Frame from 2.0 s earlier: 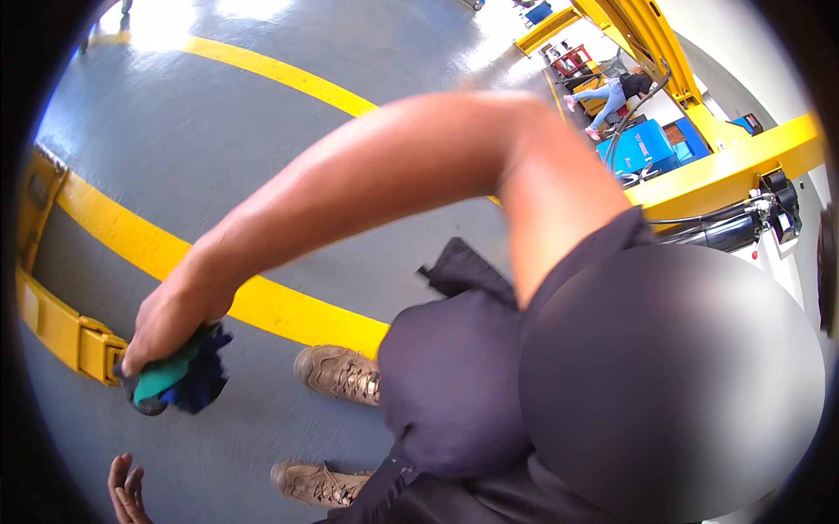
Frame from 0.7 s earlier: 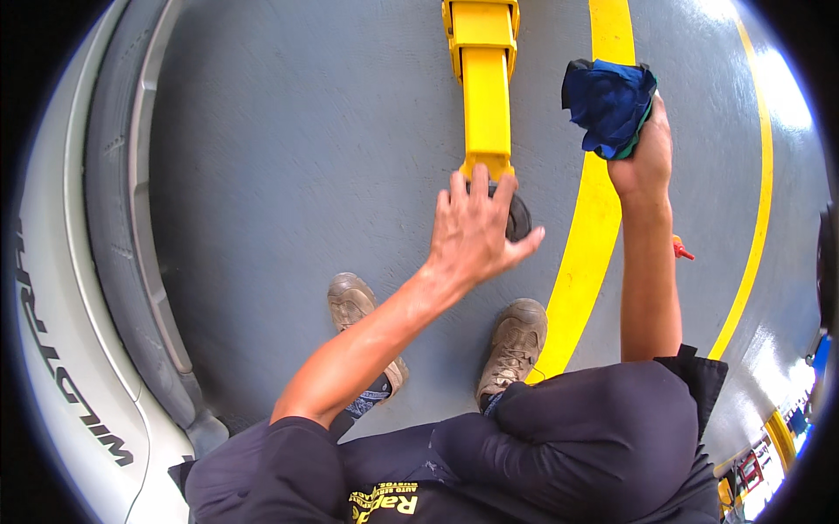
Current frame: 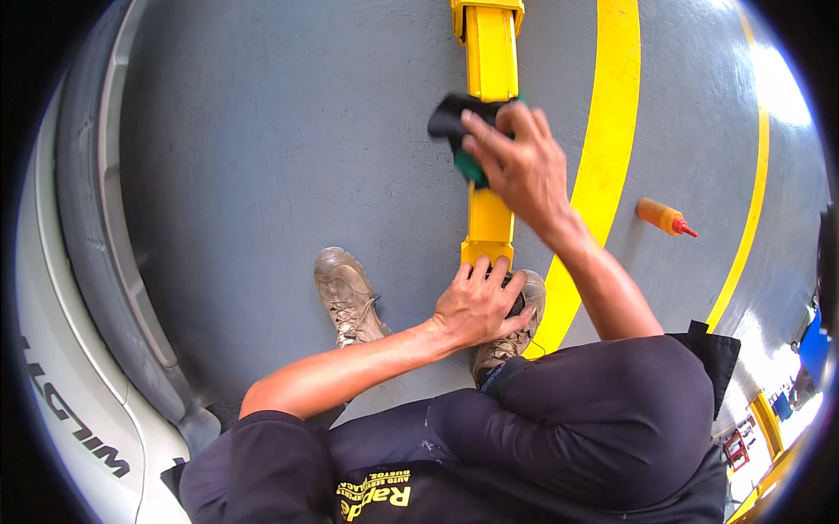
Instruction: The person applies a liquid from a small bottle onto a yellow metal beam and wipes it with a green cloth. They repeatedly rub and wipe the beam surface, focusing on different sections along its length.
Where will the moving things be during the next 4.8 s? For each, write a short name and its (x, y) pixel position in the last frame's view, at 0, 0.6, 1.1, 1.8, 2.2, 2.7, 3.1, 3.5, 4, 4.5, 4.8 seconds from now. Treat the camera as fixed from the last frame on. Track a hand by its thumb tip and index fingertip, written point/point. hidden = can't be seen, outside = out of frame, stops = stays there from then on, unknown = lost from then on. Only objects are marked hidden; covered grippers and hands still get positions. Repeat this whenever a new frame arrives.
green and dark cloth: (469, 134) (486, 124) (494, 112) (498, 45) (500, 131) (496, 114) (496, 53) (498, 55) (504, 105) (531, 117) (476, 123)
yellow telescopic lift arm with rubber pad: (493, 86) (494, 77) (503, 68) (493, 101) (486, 97) (483, 97) (494, 100) (485, 109) (485, 156) (462, 191) (462, 191)
left hand: (529, 308)/(511, 276) (531, 307)/(517, 274) (529, 304)/(514, 276) (526, 305)/(513, 279) (523, 304)/(511, 277) (521, 304)/(511, 277) (523, 303)/(512, 278) (529, 306)/(516, 280) (512, 347)/(507, 330) (516, 324)/(510, 308) (403, 99)/(406, 69)
right hand: (469, 146)/(466, 116) (454, 127)/(464, 112) (478, 122)/(481, 101) (507, 20)/(510, 22) (504, 104)/(510, 106) (501, 79)/(512, 87) (505, 39)/(513, 52) (480, 53)/(496, 70) (479, 108)/(493, 119) (534, 115)/(529, 109) (458, 188)/(455, 155)

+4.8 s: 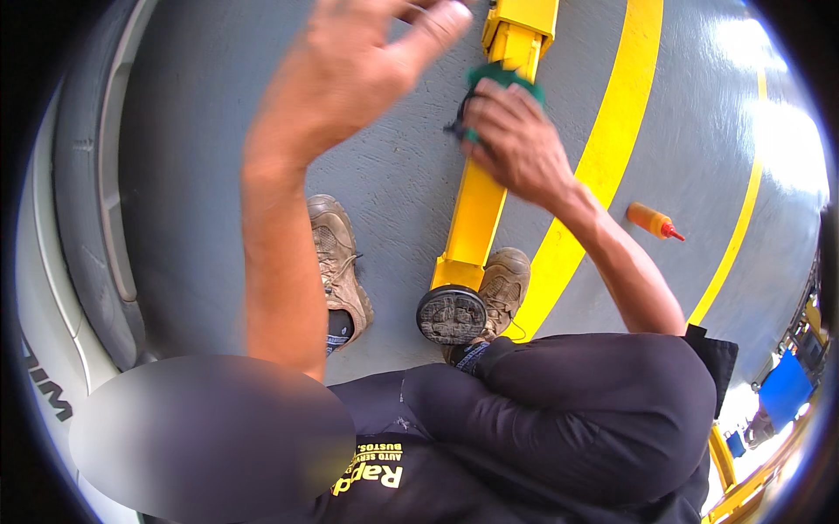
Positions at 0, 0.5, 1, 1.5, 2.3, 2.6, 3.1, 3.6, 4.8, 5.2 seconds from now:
green and dark cloth: (498, 97) (493, 137) (481, 161) (468, 224) (508, 99) (495, 114) (486, 129) (464, 202) (516, 70) (505, 119)
left hand: (479, 29)/(473, 16) (363, 69)/(376, 72) (368, 70)/(388, 73) (378, 77)/(397, 79) (418, 91)/(430, 86) (423, 97)/(437, 97) (431, 92)/(447, 92) (420, 83)/(437, 82) (532, 120)/(520, 64) (528, 164)/(527, 114)
right hand: (469, 153)/(471, 123) (486, 181)/(486, 157) (470, 213)/(475, 185) (472, 255)/(467, 238) (520, 131)/(496, 94) (505, 142)/(490, 103) (494, 150)/(482, 117) (458, 224)/(456, 208) (577, 150)/(578, 142) (576, 149)/(577, 139)

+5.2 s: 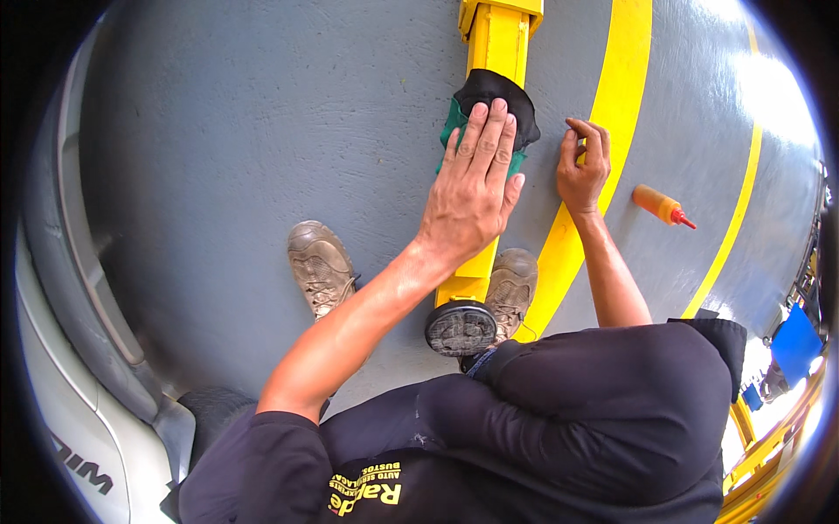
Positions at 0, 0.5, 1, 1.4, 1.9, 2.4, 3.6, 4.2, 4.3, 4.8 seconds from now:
green and dark cloth: (490, 115) (473, 143) (492, 131) (496, 49) (485, 186) (478, 220) (475, 232) (486, 261) (498, 264) (503, 256)
left hand: (522, 163)/(516, 107) (504, 196)/(531, 151) (500, 153)/(461, 99) (503, 61)/(460, 27) (475, 209)/(504, 166) (455, 208)/(476, 187) (297, 128)/(284, 115) (308, 128)/(297, 111) stops
right hand: (571, 132)/(570, 121) (571, 131)/(571, 118) (565, 132)/(566, 118) (567, 131)/(567, 117) (543, 153)/(538, 138) (498, 228)/(489, 222) (475, 260)/(473, 246) (499, 296)/(483, 288) (506, 298)/(488, 288) (505, 266)/(512, 261)

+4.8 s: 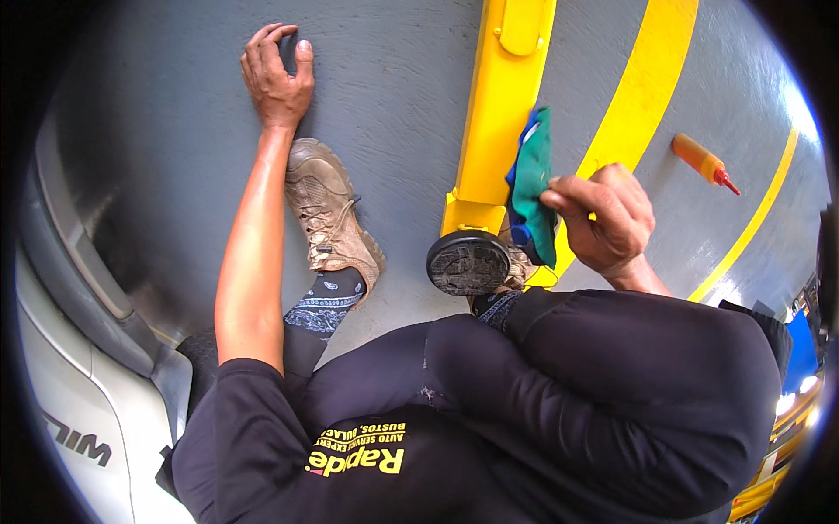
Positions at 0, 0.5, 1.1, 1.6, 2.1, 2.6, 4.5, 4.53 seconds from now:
green and dark cloth: (532, 183) (510, 89) (505, 127) outside (522, 4) outside (756, 77) (774, 92)
left hand: (305, 44)/(295, 28) (304, 41)/(295, 27) (304, 43)/(295, 28) (306, 45)/(296, 31) (309, 44)/(299, 31) (306, 47)/(296, 34) outside outside
right hand: (533, 195)/(542, 189) (479, 115)/(487, 101) (492, 135)/(505, 126) outside (514, 17)/outside outside (779, 110)/(750, 54) unknown

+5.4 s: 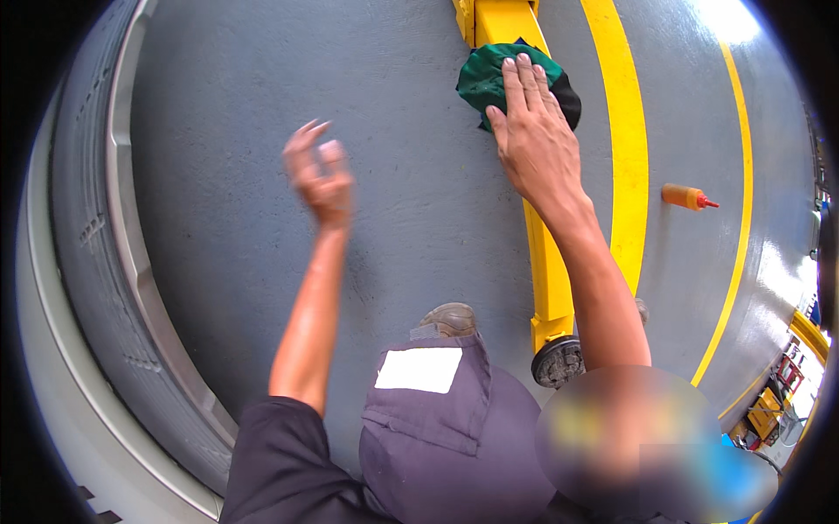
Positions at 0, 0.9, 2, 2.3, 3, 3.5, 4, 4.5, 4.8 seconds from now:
green and dark cloth: (514, 86) (521, 79) (544, 240) (625, 204) (553, 115) (549, 149) (549, 192) (545, 212) (550, 202)
left hand: (332, 145)/(327, 125) (538, 119)/(550, 97) (554, 298)/(569, 264) (537, 238)/(555, 221) (550, 148)/(545, 111) (548, 157)/(545, 131) (539, 204)/(547, 177) (526, 226)/(534, 200) (542, 194)/(546, 176)
right hand: (495, 107)/(510, 62) (514, 103)/(540, 97) (547, 272)/(565, 254) (607, 224)/(639, 194) (540, 165)/(544, 124) (544, 163)/(550, 144) (546, 201)/(552, 192) (546, 219)/(551, 209) (565, 188)/(573, 177)

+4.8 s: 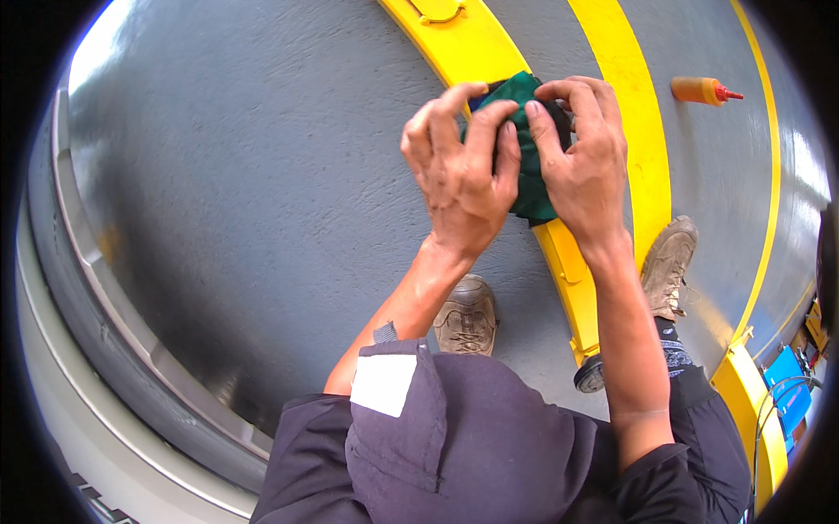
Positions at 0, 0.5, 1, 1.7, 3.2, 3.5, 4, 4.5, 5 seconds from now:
green and dark cloth: (522, 139) (499, 69) (474, 60) (511, 114) (500, 116) (478, 63) (508, 101) (483, 86) (452, 53)
left hand: (510, 132)/(506, 108) (477, 70)/(437, 44) (433, 137)/(421, 110) (454, 140)/(456, 123) (430, 121)/(436, 103) (411, 112)/(422, 87) (532, 120)/(496, 59) (509, 104)/(425, 53) (446, 49)/(424, 30)
right hand: (535, 115)/(542, 98) (496, 135)/(497, 77) (473, 91)/(488, 42) (515, 139)/(520, 99) (508, 128)/(503, 111) (451, 83)/(458, 62) (585, 87)/(562, 67) (598, 121)/(583, 101) (587, 121)/(573, 102)

